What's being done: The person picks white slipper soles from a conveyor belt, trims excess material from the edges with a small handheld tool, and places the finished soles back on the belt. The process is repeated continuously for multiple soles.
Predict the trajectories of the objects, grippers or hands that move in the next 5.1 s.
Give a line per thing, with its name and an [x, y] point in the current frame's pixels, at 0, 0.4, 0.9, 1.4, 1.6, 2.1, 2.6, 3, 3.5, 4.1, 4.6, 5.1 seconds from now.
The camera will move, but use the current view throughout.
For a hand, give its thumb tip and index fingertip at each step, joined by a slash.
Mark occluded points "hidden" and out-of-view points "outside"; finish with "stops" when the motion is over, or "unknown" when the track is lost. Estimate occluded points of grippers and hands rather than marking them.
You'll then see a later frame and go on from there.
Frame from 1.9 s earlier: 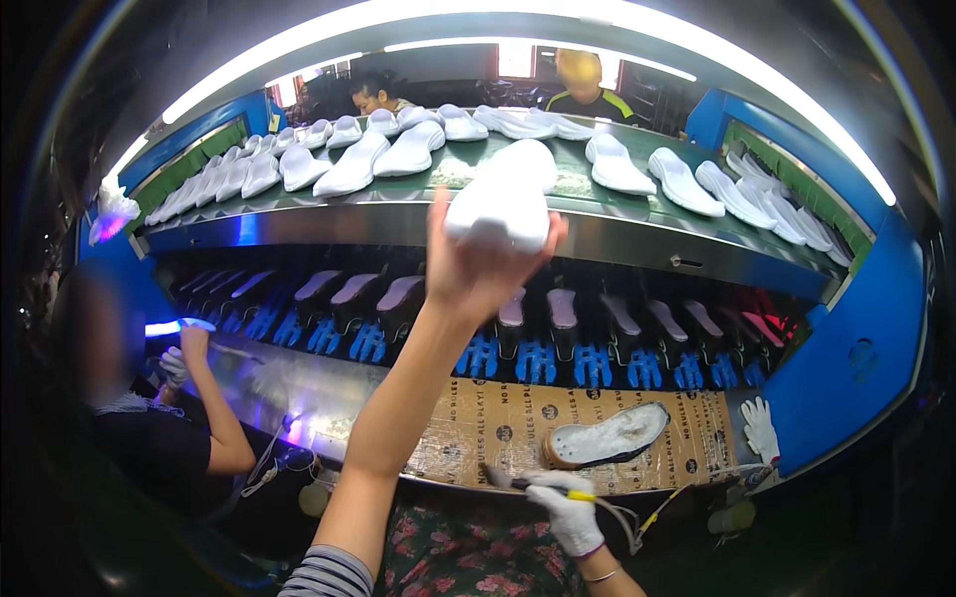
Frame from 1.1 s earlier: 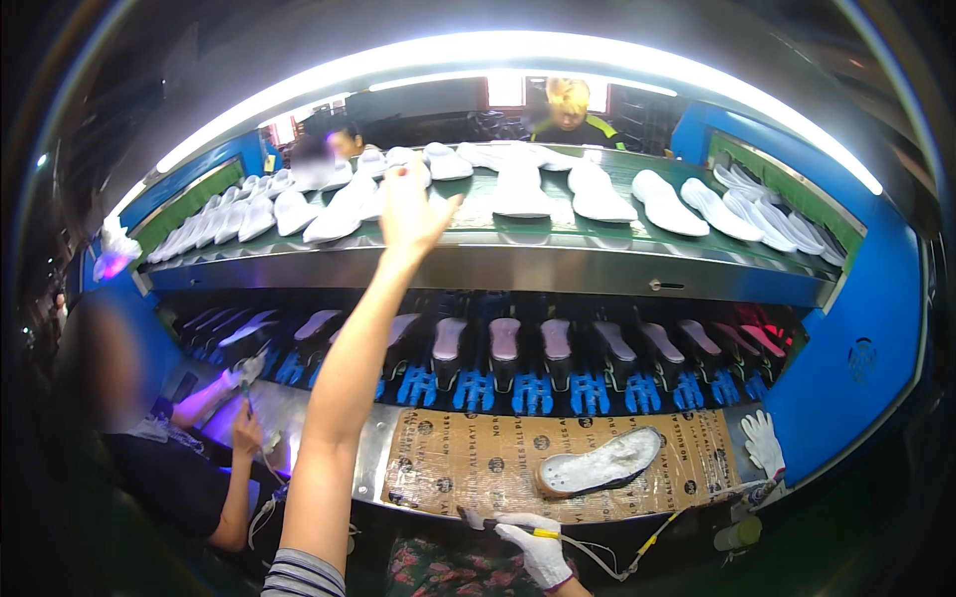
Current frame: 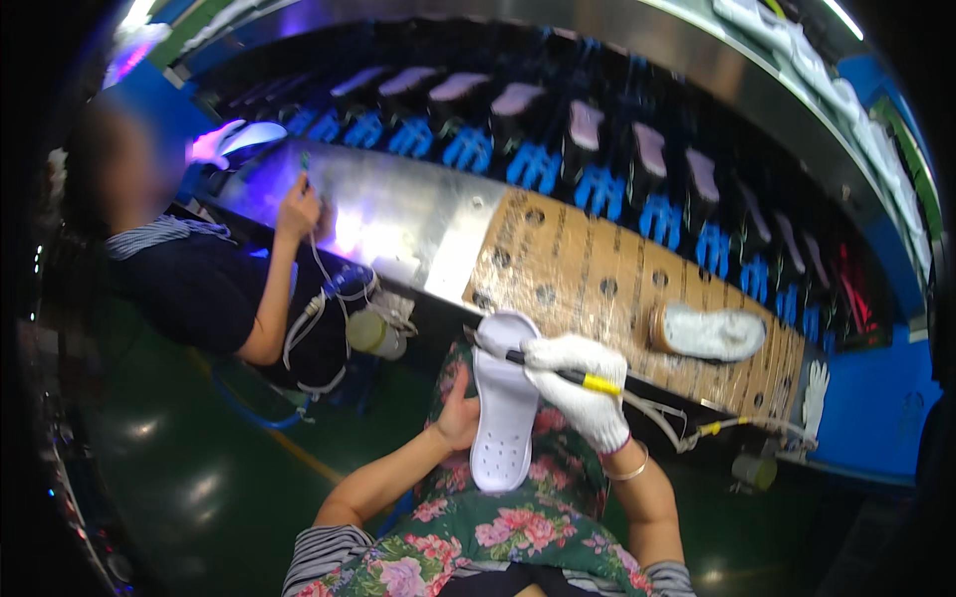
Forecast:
white slipper sole: [505, 403] [501, 369] [492, 359] [473, 329] [474, 313] [467, 291] [494, 274] [524, 309] [486, 235] [506, 339] [524, 344] [497, 321]
yellow-handled brush tool with tube: [550, 367] [545, 355] [529, 359] [511, 399] [508, 388] [517, 392] [500, 418] [493, 423] [562, 352] [558, 343] [539, 351] [553, 352]
left hand: [460, 363]/[524, 378] [447, 341]/[522, 333] [439, 341]/[507, 328] [412, 318]/[500, 307] [404, 306]/[507, 305] [385, 289]/[483, 271] [410, 256]/[516, 256] [479, 278]/[536, 306] [466, 219]/[522, 224] [442, 342]/[517, 336] [486, 360]/[529, 339] [455, 335]/[507, 312]
right hand: [531, 373]/[532, 363] [531, 355]/[523, 331] [517, 374]/[508, 353] [505, 404]/[496, 389] [500, 398]/[490, 385] [502, 412]/[491, 397] [490, 428]/[480, 414] [489, 429]/[476, 413] [548, 359]/[547, 342] [544, 353]/[546, 333] [530, 357]/[518, 333] [532, 356]/[529, 335]

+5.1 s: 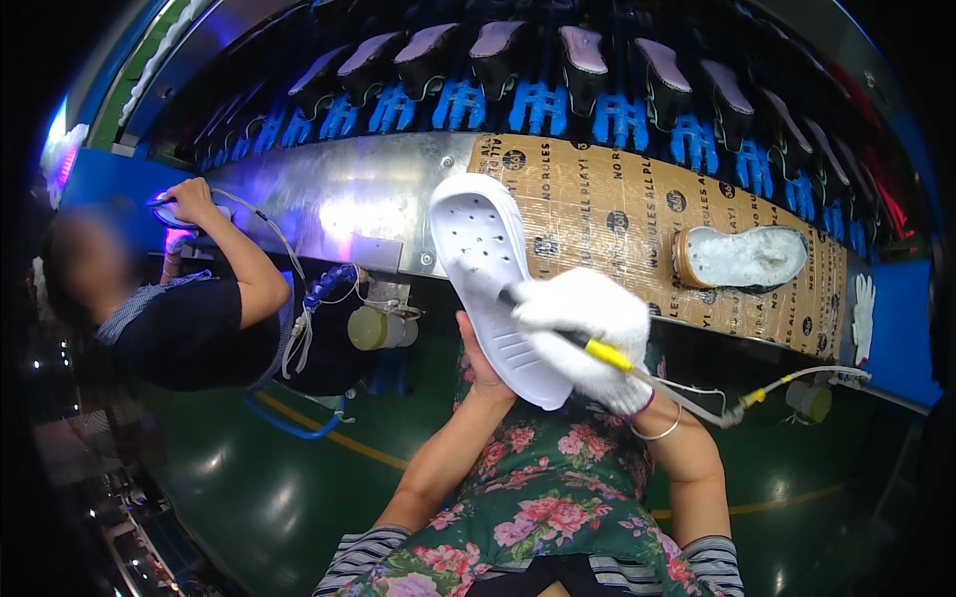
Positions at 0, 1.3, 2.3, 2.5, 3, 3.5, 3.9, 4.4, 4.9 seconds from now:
white slipper sole: [493, 291] [478, 224] [569, 242] [568, 222] [533, 212] [558, 265] [676, 68] hidden hidden
yellow-handled brush tool with tube: [553, 324] [541, 352] [532, 403] [537, 390] [548, 363] [621, 285] [716, 332] [661, 320] [654, 326]
left hand: [453, 314]/[509, 274] [395, 265]/[512, 220] [428, 239]/[559, 237] [420, 236]/[560, 229] [428, 223]/[552, 211] [490, 258]/[575, 252] [337, 149]/[646, 49] unknown
right hand: [530, 332]/[518, 311] [519, 366]/[509, 356] [525, 415]/[508, 405] [523, 407]/[506, 397] [529, 378]/[526, 367] [607, 287]/[601, 278] [702, 338]/[706, 322] [647, 319]/[646, 304] [640, 322]/[641, 308]

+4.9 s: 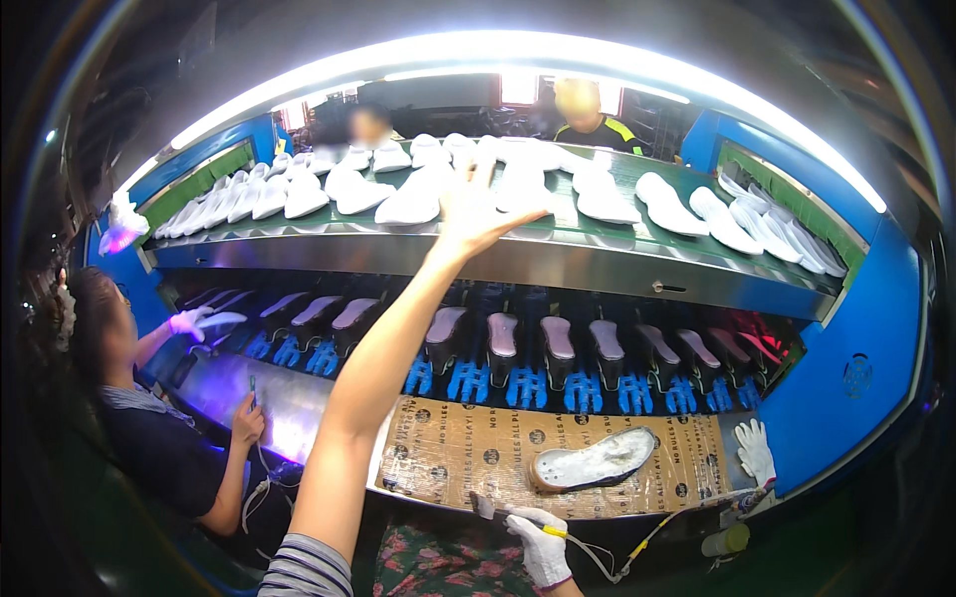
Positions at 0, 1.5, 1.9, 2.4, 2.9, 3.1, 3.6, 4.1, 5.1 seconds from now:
white slipper sole: [415, 197] [414, 526] [408, 526] [396, 514] [364, 489] [354, 484] [354, 473] [415, 482] [392, 521]
yellow-handled brush tool with tube: [523, 521] [431, 498] [411, 520] [413, 526] [409, 547] [400, 561] [410, 552] [406, 573] [441, 510]
left hand: [532, 213]/[496, 158] [362, 508]/[429, 497] [366, 509]/[417, 494] [346, 496]/[401, 481] [323, 489]/[397, 484] [311, 483]/[380, 464] [309, 461]/[376, 442] [364, 462]/[429, 482] [343, 510]/[396, 504]
right hand: [511, 519]/[511, 511] [425, 509]/[414, 491] [409, 525]/[394, 510] [408, 538]/[390, 523] [400, 551]/[388, 539] [397, 563]/[381, 552] [399, 565]/[386, 552] [411, 580]/[385, 564] [432, 515]/[431, 501]

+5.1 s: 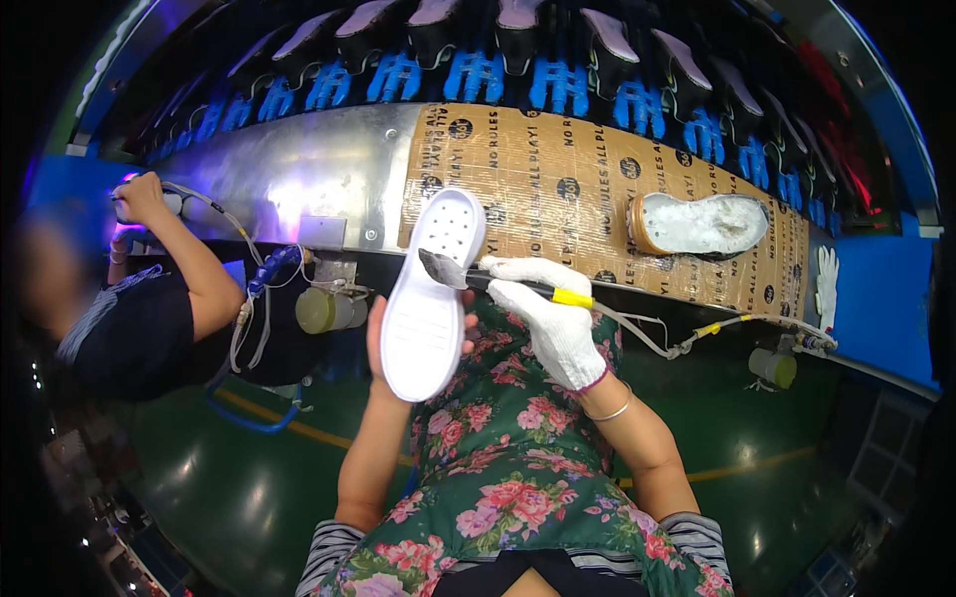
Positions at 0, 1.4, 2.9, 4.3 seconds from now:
white slipper sole: [432, 294] [412, 247] [517, 223] [507, 247]
yellow-handled brush tool with tube: [511, 285] [460, 354] [497, 376] [597, 215]
left hand: [363, 295]/[436, 269] [365, 285]/[450, 236] [378, 224]/[515, 224] [437, 240]/[534, 239]
right hand: [497, 293]/[494, 270] [450, 356]/[439, 344] [483, 384]/[465, 372] [572, 218]/[569, 198]

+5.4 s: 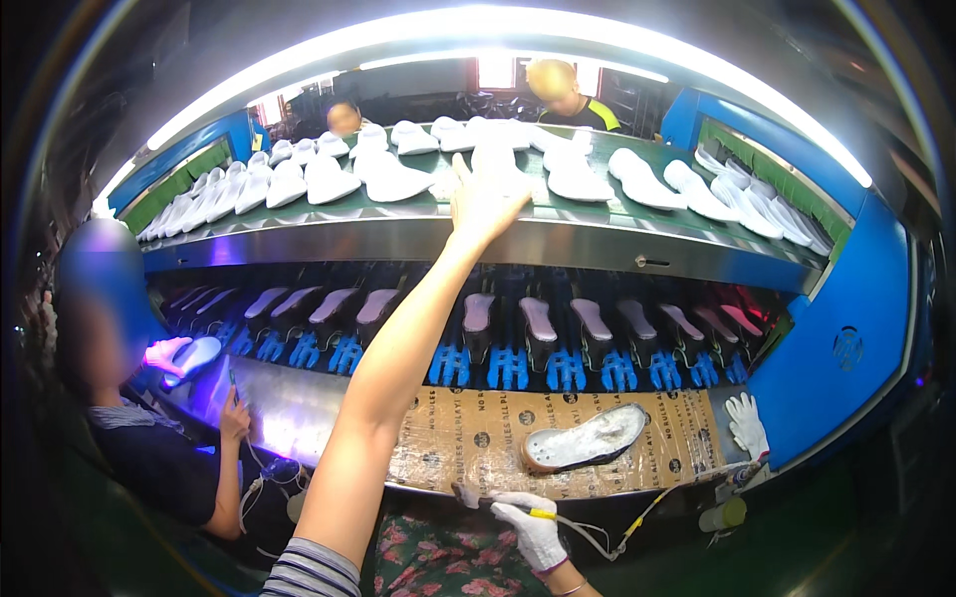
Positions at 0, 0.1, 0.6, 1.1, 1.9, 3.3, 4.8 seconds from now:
white slipper sole: [391, 176] [391, 176] [374, 162] [313, 195] [430, 545] [392, 502] [418, 476]
yellow-handled brush tool with tube: [508, 506] [503, 508] [503, 510] [511, 493] [440, 499] [413, 536] [415, 555]
left hand: [526, 187]/[491, 136] [503, 176]/[494, 129] [403, 198]/[386, 178] [326, 239]/[320, 227] [397, 503]/[433, 502] [342, 491]/[401, 470] [369, 458]/[435, 477]
right hand: [496, 507]/[494, 497] [490, 509]/[488, 499] [493, 514]/[492, 504] [502, 494]/[501, 485] [427, 509]/[424, 496] [405, 545]/[395, 529] [415, 564]/[392, 553]

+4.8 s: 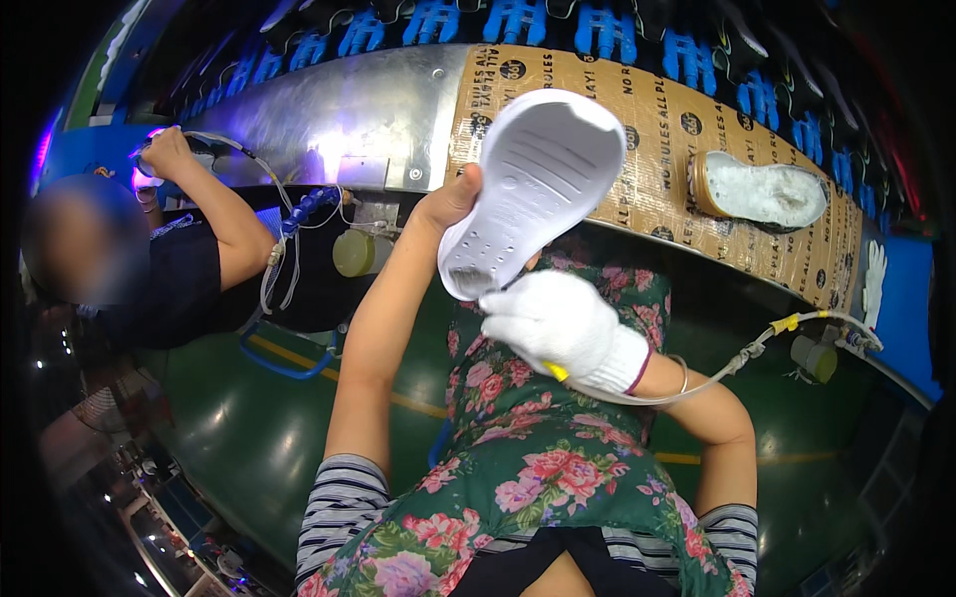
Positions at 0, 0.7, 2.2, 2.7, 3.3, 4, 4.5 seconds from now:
white slipper sole: [530, 191] [450, 186] [525, 215] [498, 160] [476, 139] [530, 120] [600, 173]
yellow-handled brush tool with tube: [517, 328] [592, 222] [586, 226] [545, 279] [541, 294] [541, 321] [557, 316]
left hand: [446, 166]/[548, 190] [391, 172]/[439, 135] [460, 234]/[528, 201] [435, 193]/[538, 150] [407, 174]/[515, 115] [410, 151]/[568, 161] [438, 143]/[586, 153]
right hand: [515, 340]/[485, 329] [583, 219]/[577, 199] [565, 239]/[561, 210] [525, 289]/[515, 271] [529, 302]/[516, 284] [528, 337]/[513, 323] [542, 335]/[524, 318]

